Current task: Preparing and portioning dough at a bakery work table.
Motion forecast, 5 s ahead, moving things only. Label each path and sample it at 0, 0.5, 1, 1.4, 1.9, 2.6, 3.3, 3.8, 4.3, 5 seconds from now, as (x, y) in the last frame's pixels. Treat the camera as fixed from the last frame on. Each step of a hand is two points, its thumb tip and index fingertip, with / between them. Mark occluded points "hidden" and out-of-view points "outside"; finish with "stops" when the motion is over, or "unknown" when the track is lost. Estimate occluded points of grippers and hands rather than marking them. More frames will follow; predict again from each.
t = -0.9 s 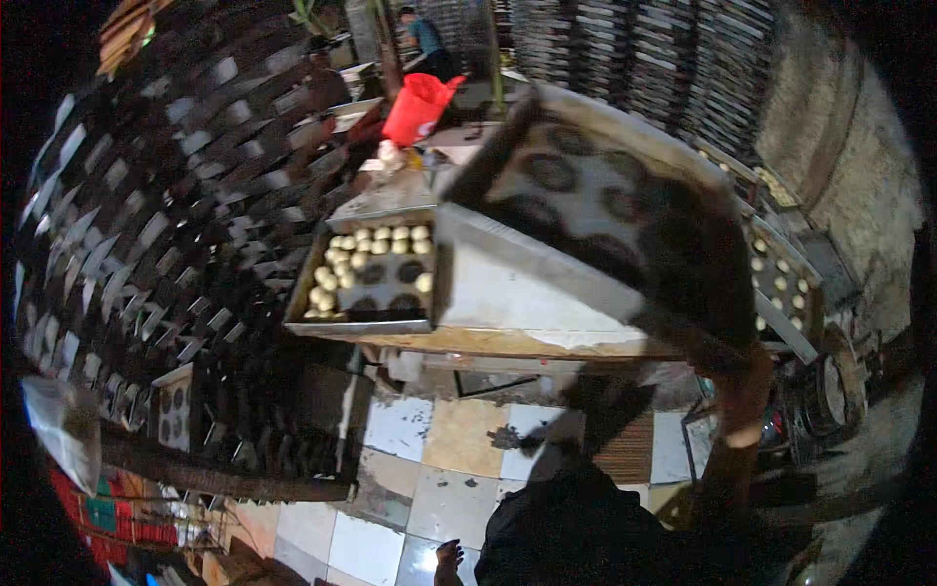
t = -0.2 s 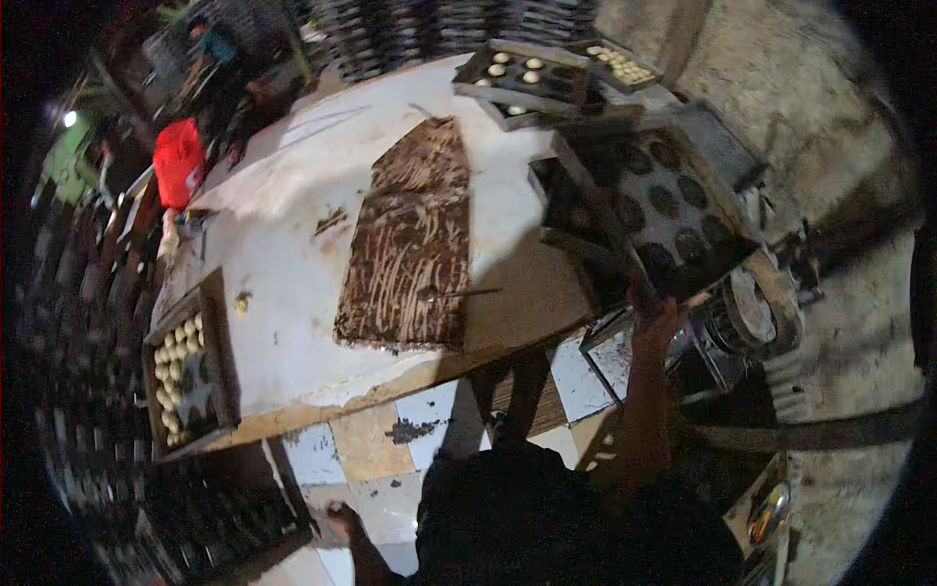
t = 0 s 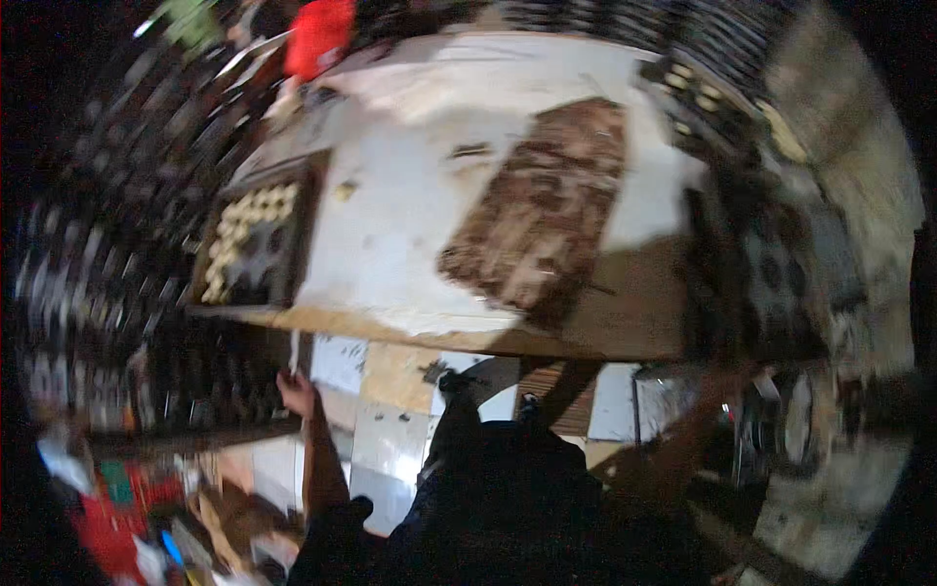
pale dough ball: hidden (248, 237) (362, 212) (488, 269) (443, 334) hidden hidden hidden hidden (483, 300)
thin metal spreading utensil: (589, 286) (589, 286) (589, 286) (589, 286) (589, 286) (570, 284) (591, 202) (528, 236) (540, 157) (523, 235)
left hand: (297, 372)/(282, 370) (266, 228)/(256, 240) (374, 222)/(342, 190) (489, 273)/(482, 250) (452, 333)/(463, 329) (500, 364)/(511, 346) (520, 376)/(531, 351) (525, 362)/(532, 343) (546, 319)/(545, 307) (497, 307)/(487, 284)
right hand: (746, 358)/(747, 355) (760, 350)/(774, 333) (515, 274)/(519, 271) (506, 295)/(509, 249) (454, 308)/(453, 290) (583, 294)/(581, 273) (572, 226)/(580, 235) (548, 228)/(551, 237) (566, 175)/(556, 174) (552, 252)/(545, 234)

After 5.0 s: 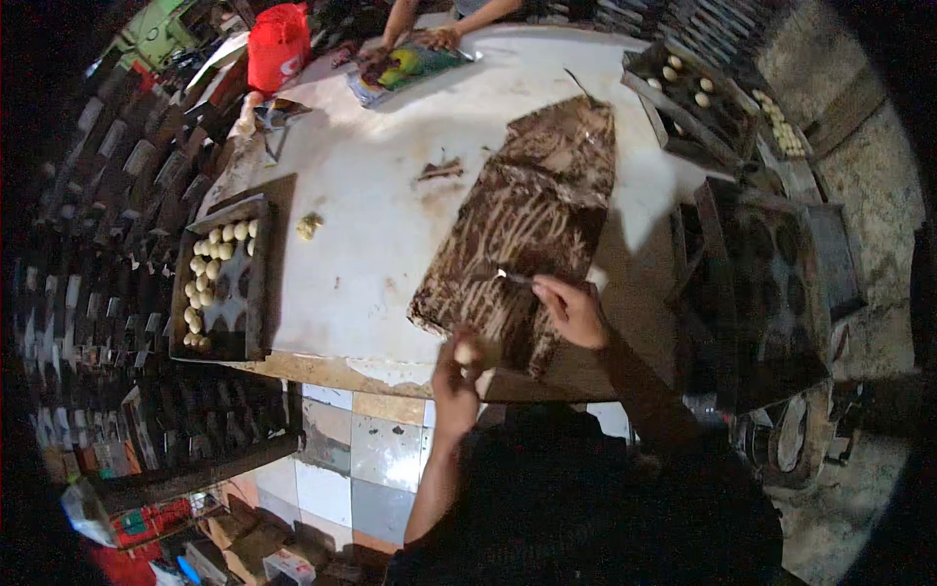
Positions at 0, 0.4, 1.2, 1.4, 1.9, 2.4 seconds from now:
pale dough ball: (470, 352) (506, 329) (410, 402) (346, 477) (349, 525) (588, 504)
thin metal spreading utensil: (512, 277) (528, 330) (588, 327) stops
left hand: (484, 360)/(474, 332) (469, 327)/(494, 318) (446, 422)/(381, 383) (356, 491)/(326, 433) (386, 520)/(351, 505) (591, 534)/(573, 476)
right hand: (545, 295)/(537, 274) (562, 348)/(550, 326) (420, 428)/(426, 408) (358, 488)/(353, 481) (365, 545)/(352, 529) (594, 529)/(615, 504)

